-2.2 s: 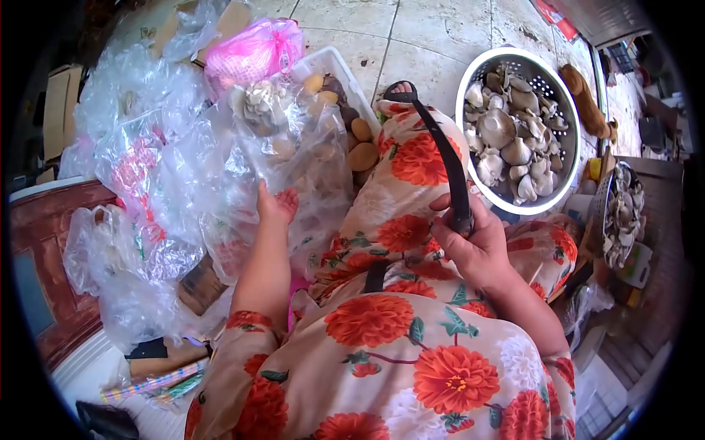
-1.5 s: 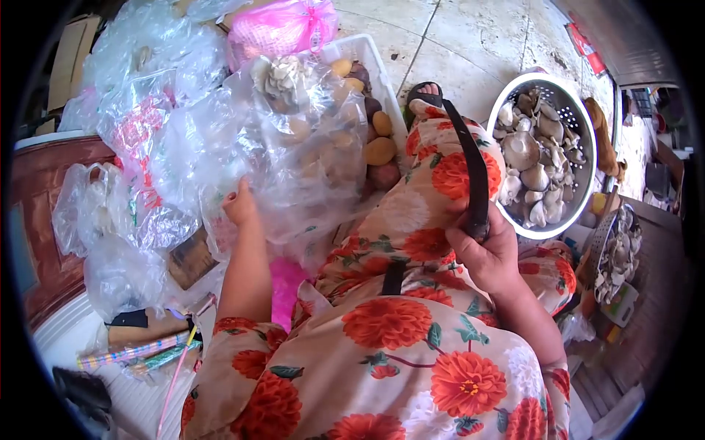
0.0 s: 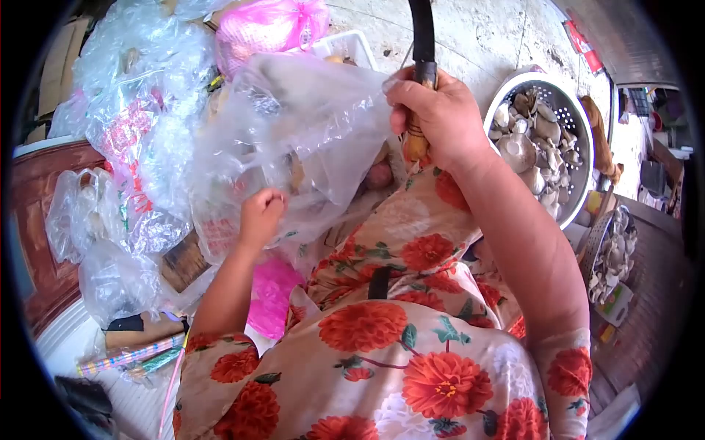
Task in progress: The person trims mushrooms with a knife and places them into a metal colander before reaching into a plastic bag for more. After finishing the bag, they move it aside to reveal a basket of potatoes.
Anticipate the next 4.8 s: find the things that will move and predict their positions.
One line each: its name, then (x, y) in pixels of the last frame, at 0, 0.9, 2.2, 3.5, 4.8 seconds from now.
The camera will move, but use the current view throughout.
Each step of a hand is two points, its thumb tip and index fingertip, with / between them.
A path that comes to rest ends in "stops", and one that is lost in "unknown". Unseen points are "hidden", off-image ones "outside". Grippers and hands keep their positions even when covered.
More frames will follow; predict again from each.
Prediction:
curved black knife with wooden handle: (423, 46) (405, 51) (425, 67) (533, 91) (565, 205)
large clear plastic bag: (295, 143) (305, 138) (311, 162) (328, 171) (360, 93)
oyster mushroom cluster: hidden hidden (287, 84) (106, 174) (585, 168)
left hand: (275, 196)/(284, 193) (316, 73)/(310, 60) (317, 84)/(311, 63) (91, 197)/(98, 159) (559, 162)/(556, 132)
right hand: (390, 88)/(393, 89) (386, 114)/(391, 113) (403, 174)/(407, 154) (504, 110)/(506, 111) (554, 242)/(558, 237)

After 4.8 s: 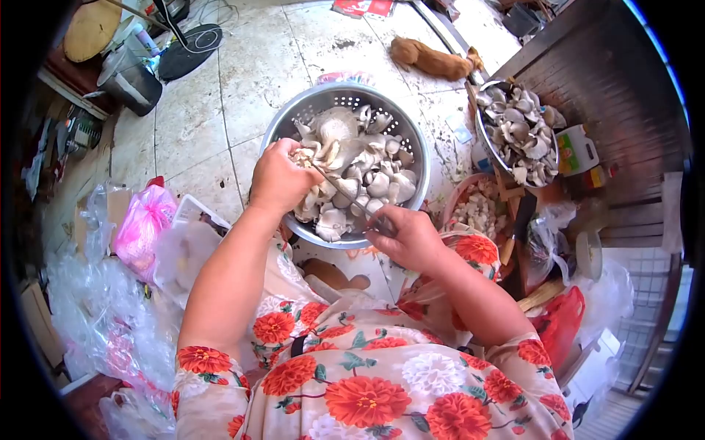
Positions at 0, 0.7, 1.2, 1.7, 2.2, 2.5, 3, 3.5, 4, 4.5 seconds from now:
curved black knife with wooden handle: (350, 198) (346, 186) (346, 184) (353, 194) (364, 185) (364, 194) (363, 192) (363, 174) (348, 186) (348, 188)
oyster mushroom cluster: (317, 163) (322, 165) (335, 187) (327, 184) (332, 191) (334, 191) (341, 193) (337, 188) (325, 178) (323, 177)
left hand: (317, 174)/(300, 152) (321, 166)/(306, 154) (340, 178)/(331, 166) (327, 172)/(318, 166) (338, 176)/(323, 153) (334, 187)/(328, 162) (340, 187)/(342, 168) (333, 186)/(329, 165) (317, 177)/(314, 158) (312, 177)/(312, 157)
right hand: (370, 235)/(376, 224) (361, 219)/(370, 213) (365, 217)/(370, 212) (364, 232)/(370, 222) (367, 230)/(371, 226) (373, 234)/(374, 229) (373, 228)/(376, 222) (363, 218)/(367, 215) (359, 229)/(361, 225) (360, 232)/(362, 224)

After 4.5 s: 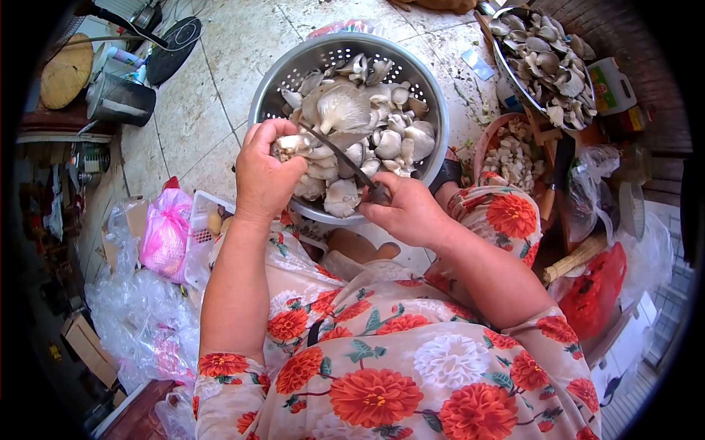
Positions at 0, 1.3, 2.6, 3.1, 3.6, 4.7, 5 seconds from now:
oyster mushroom cluster: (308, 154) (315, 156) (305, 157) (310, 156) (300, 140) (298, 121) (300, 121)
left hand: (296, 157)/(291, 134) (308, 155)/(304, 135) (298, 159)/(293, 133) (303, 163)/(303, 141) (289, 147)/(276, 125) (279, 124)/(278, 121) (283, 127)/(280, 119)

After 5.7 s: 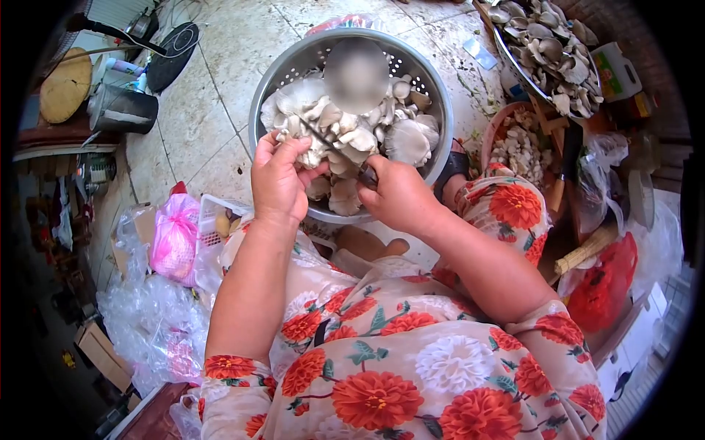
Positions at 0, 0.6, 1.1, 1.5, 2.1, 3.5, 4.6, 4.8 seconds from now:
curved black knife with wooden handle: (334, 148) (340, 142) (341, 161) (348, 150) (331, 145) (334, 149) (352, 135) (351, 139)
oyster mushroom cluster: (308, 134) (285, 123) (294, 122) (307, 132) (292, 132) (275, 121) (311, 149) (312, 151)
left hand: (302, 138)/(295, 127) (274, 127)/(271, 122) (274, 123)/(291, 112) (297, 135)/(309, 127) (285, 139)/(290, 131) (261, 138)/(254, 115) (305, 161)/(307, 123) (308, 165)/(305, 110)
right hand: (364, 189)/(371, 177) (353, 194)/(361, 186) (346, 194)/(354, 182) (362, 182)/(369, 168) (350, 190)/(355, 180) (355, 198)/(357, 187) (368, 198)/(367, 191) (371, 197)/(371, 192)

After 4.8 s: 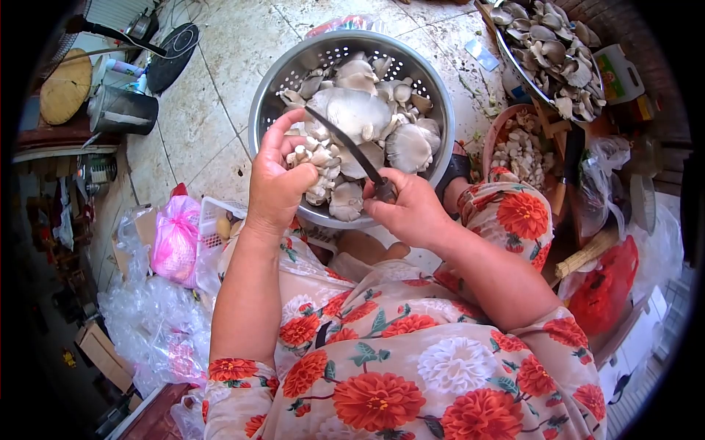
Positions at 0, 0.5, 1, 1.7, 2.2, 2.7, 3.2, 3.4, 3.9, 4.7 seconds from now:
curved black knife with wooden handle: (351, 145) (344, 160) (341, 155) (340, 149) (341, 145) (356, 171) (357, 173) (369, 188) (345, 158) (366, 173)
oyster mushroom cluster: (312, 157) (306, 156) (318, 159) (298, 152) (305, 152) (315, 175) (320, 180) (292, 157) (303, 166) (316, 179)
left hand: (308, 171)/(304, 115) (312, 162)/(294, 136) (322, 169)/(310, 140) (289, 165)/(293, 129) (302, 171)/(301, 132) (309, 184)/(320, 161) (310, 186)/(326, 169) (289, 169)/(296, 152) (296, 177)/(302, 157) (303, 180)/(317, 166)
right hand: (371, 204)/(371, 198) (373, 208)/(373, 197) (369, 200)/(368, 189) (356, 204)/(358, 199) (364, 205)/(363, 199) (387, 207)/(383, 197) (386, 207)/(383, 189) (400, 216)/(399, 201) (383, 205)/(378, 187) (400, 213)/(398, 204)

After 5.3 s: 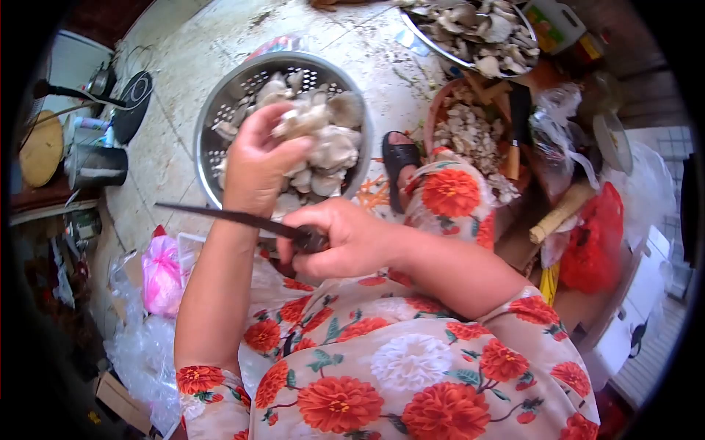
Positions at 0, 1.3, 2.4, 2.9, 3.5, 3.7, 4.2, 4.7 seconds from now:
curved black knife with wooden handle: (251, 220) (252, 183) (253, 176) (264, 217) (312, 274) (341, 288) (347, 297) (346, 297)
single grey oyster mushroom: hidden (234, 171) (232, 167) (236, 212) (289, 290) (289, 300) (298, 311) (309, 304)
left hand: (308, 144)/(291, 104) (230, 178)/(226, 163) (232, 181)/(222, 157) (223, 191)/(228, 172) (279, 284)/(279, 257) (282, 300)/(283, 271) (291, 312)/(292, 275) (308, 306)/(302, 270)
right hand: (303, 267)/(291, 259) (284, 245)/(278, 234) (287, 239)/(280, 227) (307, 240)/(299, 222) (352, 278)/(352, 267) (376, 289)/(375, 279) (385, 293)/(385, 285) (387, 292)/(388, 283)

